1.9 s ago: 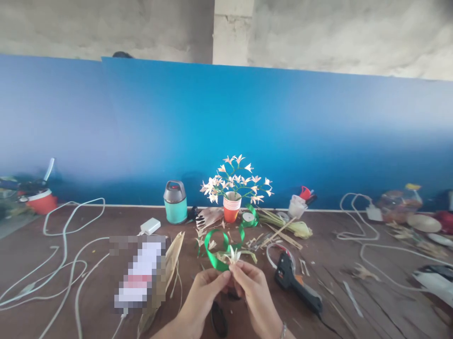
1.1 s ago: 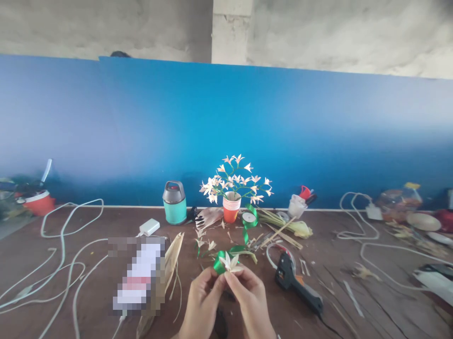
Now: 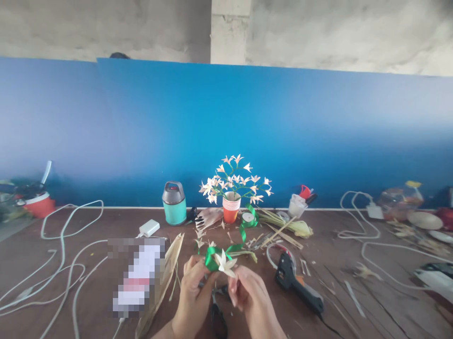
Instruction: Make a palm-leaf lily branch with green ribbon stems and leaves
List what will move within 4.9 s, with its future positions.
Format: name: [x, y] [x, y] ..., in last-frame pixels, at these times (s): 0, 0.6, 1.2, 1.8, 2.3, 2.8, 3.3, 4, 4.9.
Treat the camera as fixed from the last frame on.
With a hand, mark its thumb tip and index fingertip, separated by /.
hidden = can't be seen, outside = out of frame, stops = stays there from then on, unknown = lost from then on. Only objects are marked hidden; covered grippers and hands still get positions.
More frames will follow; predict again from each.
pale palm-leaf lily on a thin stem: [226, 265] [228, 272] [230, 264] [236, 269] [234, 267] [236, 269] [231, 270] [233, 284] [231, 283]
green satin ribbon: [212, 259] [215, 264] [218, 263] [221, 265] [220, 267] [221, 263] [222, 264] [226, 264] [228, 262]
left hand: [217, 272]/[220, 274] [219, 278]/[224, 278] [224, 275]/[226, 284] [226, 277]/[225, 287] [222, 283]/[225, 292] [222, 277]/[223, 291] [224, 276]/[218, 285] [223, 277]/[221, 288] [221, 272]/[220, 283]
right hand: [240, 272]/[233, 294] [240, 267]/[240, 279] [229, 277]/[229, 275] [230, 277]/[232, 279] [231, 275]/[228, 277] [231, 281]/[229, 272] [238, 282]/[227, 269] [232, 282]/[230, 288] [228, 282]/[229, 282]

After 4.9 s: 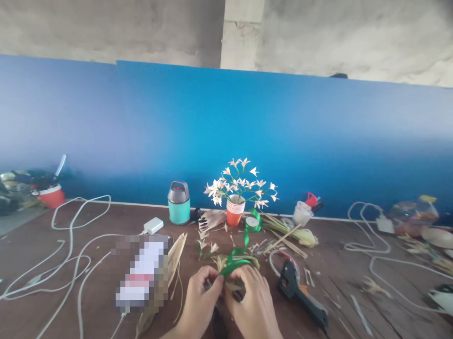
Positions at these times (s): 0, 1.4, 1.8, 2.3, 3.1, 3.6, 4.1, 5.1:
pale palm-leaf lily on a thin stem: [232, 287] hidden hidden [225, 295] [223, 291] hidden hidden [215, 277]
left hand: [223, 275]/[221, 286] [226, 279]/[223, 292] [230, 278]/[225, 287] [226, 280]/[224, 286] [225, 274]/[219, 280] [227, 276]/[221, 283] [228, 276]/[222, 283] [214, 263]/[204, 257]
right hand: [229, 286]/[231, 285] [232, 290]/[231, 303] [229, 286]/[229, 300] [232, 283]/[225, 286] [236, 276]/[230, 267] [229, 285]/[228, 290] [227, 283]/[226, 294] [231, 272]/[226, 278]

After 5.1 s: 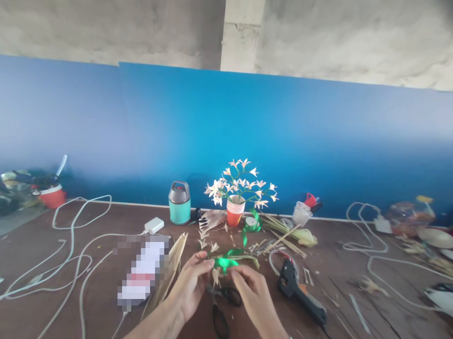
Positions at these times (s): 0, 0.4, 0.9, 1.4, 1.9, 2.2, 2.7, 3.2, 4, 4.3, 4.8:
pale palm-leaf lily on a thin stem: [216, 276] [216, 288] [220, 298] [220, 301] hidden hidden hidden hidden hidden hidden [220, 276]
left hand: [214, 262]/[205, 256] [222, 271]/[212, 262] [224, 283]/[219, 266] [220, 288]/[223, 267] [224, 285]/[230, 283] [223, 281]/[227, 286] [220, 274]/[225, 280] [219, 275]/[224, 280] [218, 275]/[220, 280] [219, 274]/[221, 280] [215, 263]/[222, 256]
right hand: [231, 271]/[226, 277] [228, 284]/[226, 286] [229, 281]/[219, 276] [226, 284]/[221, 292] [231, 273]/[233, 285] [231, 272]/[231, 282] [230, 275]/[229, 280] [226, 273]/[227, 284] [225, 273]/[228, 282] [226, 272]/[228, 284] [230, 270]/[230, 278]

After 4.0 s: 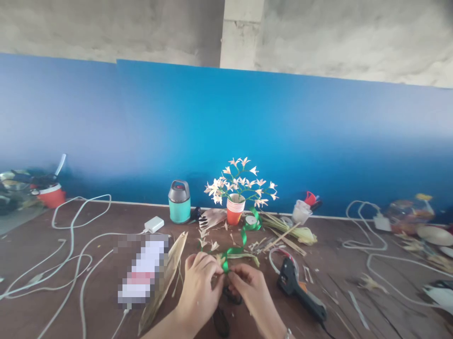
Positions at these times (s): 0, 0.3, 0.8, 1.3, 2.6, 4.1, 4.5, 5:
pale palm-leaf lily on a thin stem: hidden hidden [220, 274] hidden [221, 294] [216, 273] [218, 287] [218, 288]
left hand: [218, 273]/[221, 278] [219, 273]/[221, 278] [216, 261]/[222, 254] [220, 275]/[223, 284] [221, 280]/[223, 288] [216, 261]/[210, 270] [224, 274]/[216, 281] [224, 275]/[221, 285]
right hand: [225, 272]/[228, 280] [226, 271]/[228, 282] [230, 268]/[230, 276] [226, 274]/[227, 282] [225, 276]/[227, 284] [245, 272]/[236, 268] [223, 269]/[220, 273] [221, 269]/[222, 276]

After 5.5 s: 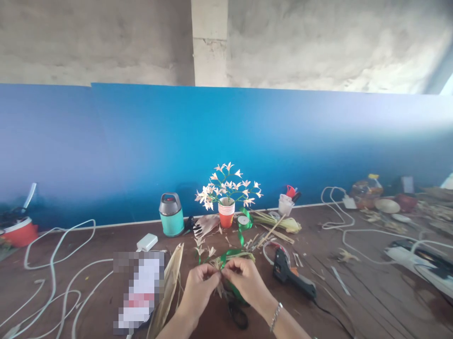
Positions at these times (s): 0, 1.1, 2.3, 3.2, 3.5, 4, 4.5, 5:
green satin ribbon: [224, 262] [225, 263] [229, 273] [225, 265] stops
black hot glue gun: [289, 274] [289, 274] [284, 267] [247, 280] stops
right hand: [223, 270]/[224, 278] [223, 270]/[225, 278] [302, 288]/[292, 270] [245, 286]/[250, 292] [242, 288]/[244, 289] [242, 287]/[245, 290] [243, 284]/[249, 291] [243, 283]/[249, 290]

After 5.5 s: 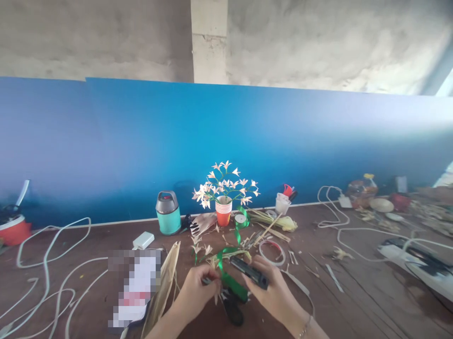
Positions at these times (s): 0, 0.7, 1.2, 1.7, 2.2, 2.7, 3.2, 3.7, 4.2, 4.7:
green satin ribbon: [225, 273] [228, 273] [222, 263] [220, 265] [219, 265] [219, 265] [219, 265] [219, 265] [220, 268] [220, 271]
black hot glue gun: [249, 271] [280, 266] [287, 271] stops
left hand: [220, 282]/[218, 285] [218, 269]/[215, 278] [218, 272]/[216, 279] [215, 274]/[218, 277] [210, 275]/[214, 279] [211, 273]/[216, 270] [210, 273]/[217, 272] [210, 273]/[215, 274] [213, 274]/[216, 279] [214, 280]/[218, 284]
right hand: [248, 275]/[248, 282] [300, 285]/[287, 266] [223, 272]/[221, 277] [224, 276]/[223, 284] [221, 278]/[218, 281] [218, 275]/[214, 271] [218, 273]/[217, 279] [223, 275]/[219, 280] [224, 276]/[221, 279] [222, 279]/[218, 272]

